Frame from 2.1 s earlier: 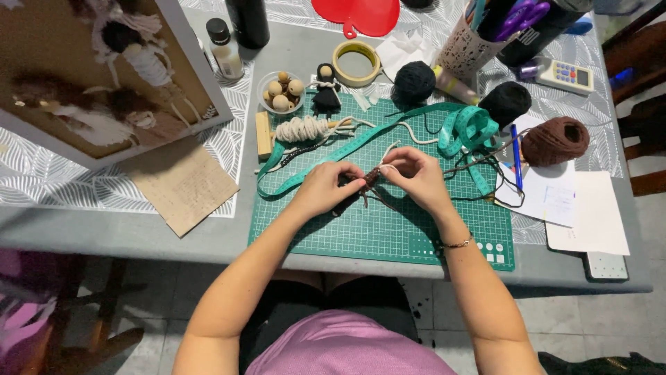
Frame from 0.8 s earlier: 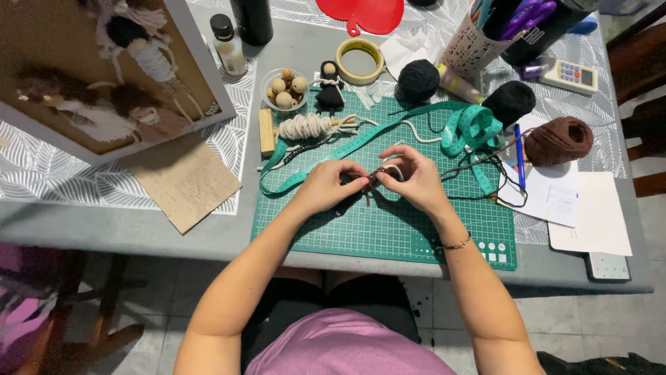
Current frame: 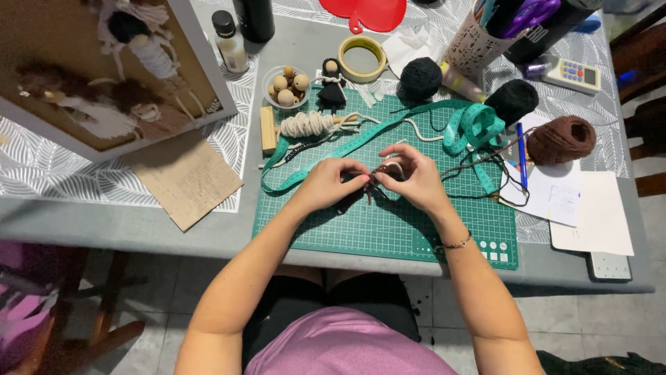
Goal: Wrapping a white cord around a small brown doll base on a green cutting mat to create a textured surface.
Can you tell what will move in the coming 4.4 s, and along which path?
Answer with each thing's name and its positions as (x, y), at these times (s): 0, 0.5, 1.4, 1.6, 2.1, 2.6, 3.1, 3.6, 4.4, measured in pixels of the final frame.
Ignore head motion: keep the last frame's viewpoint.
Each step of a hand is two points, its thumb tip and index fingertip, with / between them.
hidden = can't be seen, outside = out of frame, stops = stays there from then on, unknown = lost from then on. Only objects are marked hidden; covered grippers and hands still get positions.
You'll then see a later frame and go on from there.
left hand: (368, 180)/(372, 175) (369, 181)/(372, 175) (353, 173)/(358, 171) (355, 175)/(362, 170) (362, 198)/(371, 184) (356, 200)/(366, 188) stops
right hand: (376, 179)/(380, 154) (374, 181)/(377, 155) (389, 175)/(387, 151) (394, 175)/(394, 153) (401, 179)/(392, 176) (399, 182)/(389, 177) (399, 184)/(387, 179) (399, 185)/(386, 180) (399, 190)/(381, 182)

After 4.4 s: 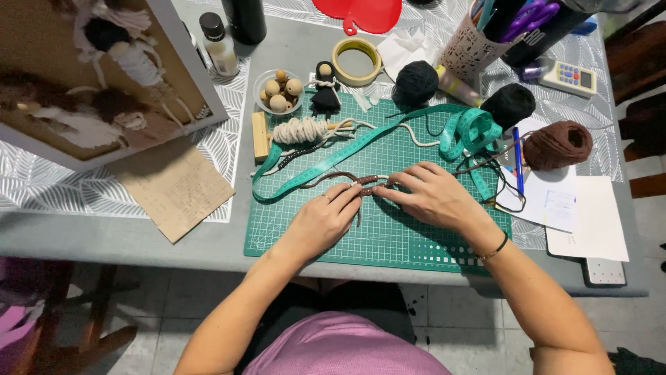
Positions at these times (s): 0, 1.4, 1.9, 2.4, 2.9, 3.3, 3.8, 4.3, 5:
left hand: (351, 210)/(360, 198) (348, 210)/(358, 195) (351, 206)/(358, 190) (368, 171)/(375, 167) (371, 181)/(377, 173) stops
right hand: (398, 197)/(380, 189) (398, 198)/(371, 192) (389, 188)/(375, 175) (375, 180)/(377, 170) (381, 170)/(376, 168) (383, 164)/(396, 133) (381, 169)/(396, 136) (379, 176)/(394, 137) (377, 179)/(392, 141)

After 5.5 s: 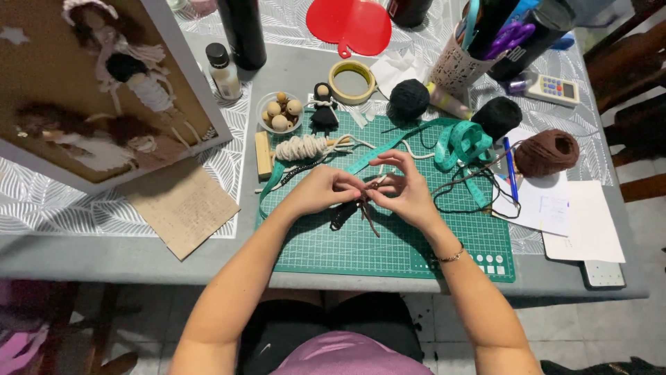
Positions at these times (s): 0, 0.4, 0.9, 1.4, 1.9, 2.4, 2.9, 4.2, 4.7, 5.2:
left hand: (359, 197)/(368, 188) (356, 196)/(366, 189) (355, 190)/(366, 182) (357, 192)/(365, 178) (355, 187)/(358, 184) (360, 183)/(361, 179) (362, 201)/(362, 182) (363, 200)/(363, 184) stops
right hand: (369, 194)/(381, 156) (367, 196)/(379, 155) (377, 179)/(389, 170) (362, 192)/(368, 179) (346, 197)/(348, 202) (368, 212)/(365, 210) (367, 203)/(364, 200) (367, 208)/(368, 201) (372, 189)/(372, 185) (367, 196)/(364, 189)

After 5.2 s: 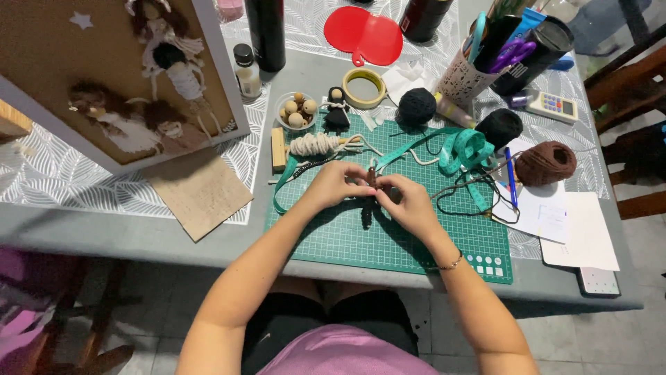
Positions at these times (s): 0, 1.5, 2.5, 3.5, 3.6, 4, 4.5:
left hand: (376, 194)/(374, 180) (375, 191)/(371, 185) (374, 182)/(367, 192) (350, 184)/(346, 187) (351, 184)/(348, 187) (360, 186)/(358, 179) (365, 189)/(361, 190)
right hand: (376, 192)/(373, 186) (377, 190)/(374, 187) (377, 189)/(385, 188) (392, 187)/(391, 183) (390, 186)/(388, 182) (376, 189)/(375, 180) (379, 190)/(375, 188)

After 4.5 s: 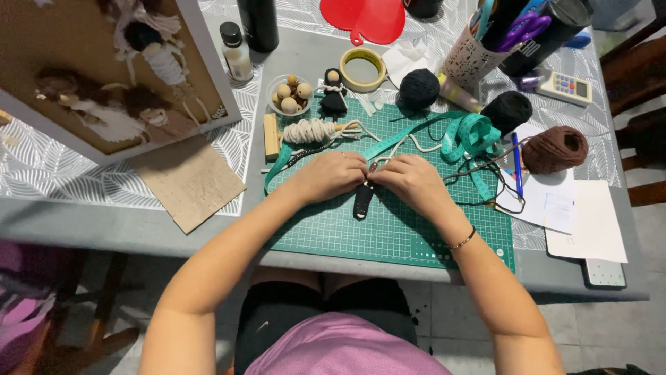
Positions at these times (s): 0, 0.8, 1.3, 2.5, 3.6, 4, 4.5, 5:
left hand: (364, 180)/(359, 180) (369, 181)/(365, 180) (367, 179)/(364, 177) (364, 178)/(360, 174) (365, 173)/(368, 167) stops
right hand: (379, 181)/(374, 178) (387, 190)/(387, 184) (383, 188)/(387, 182) (381, 183)/(379, 173) (378, 182)/(377, 179) (376, 181)/(377, 176) (383, 182)/(381, 178) (371, 185)/(371, 176)

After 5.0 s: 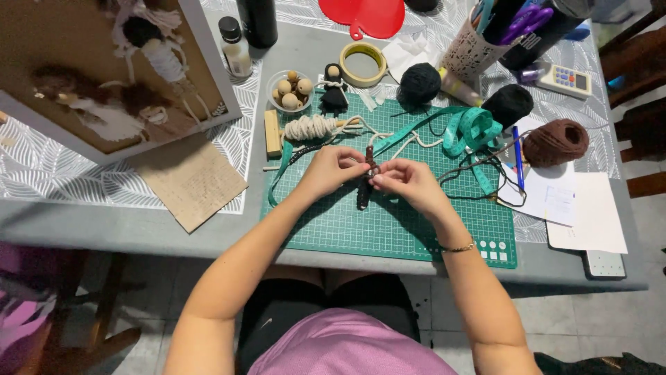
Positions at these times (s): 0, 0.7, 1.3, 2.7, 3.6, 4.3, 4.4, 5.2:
right hand: (373, 180)/(374, 171) (364, 179)/(379, 147) (372, 179)/(379, 151) (373, 177)/(379, 152) (366, 179)/(372, 156) (367, 177)/(375, 156) (366, 179)/(374, 155) (377, 174)/(386, 161)

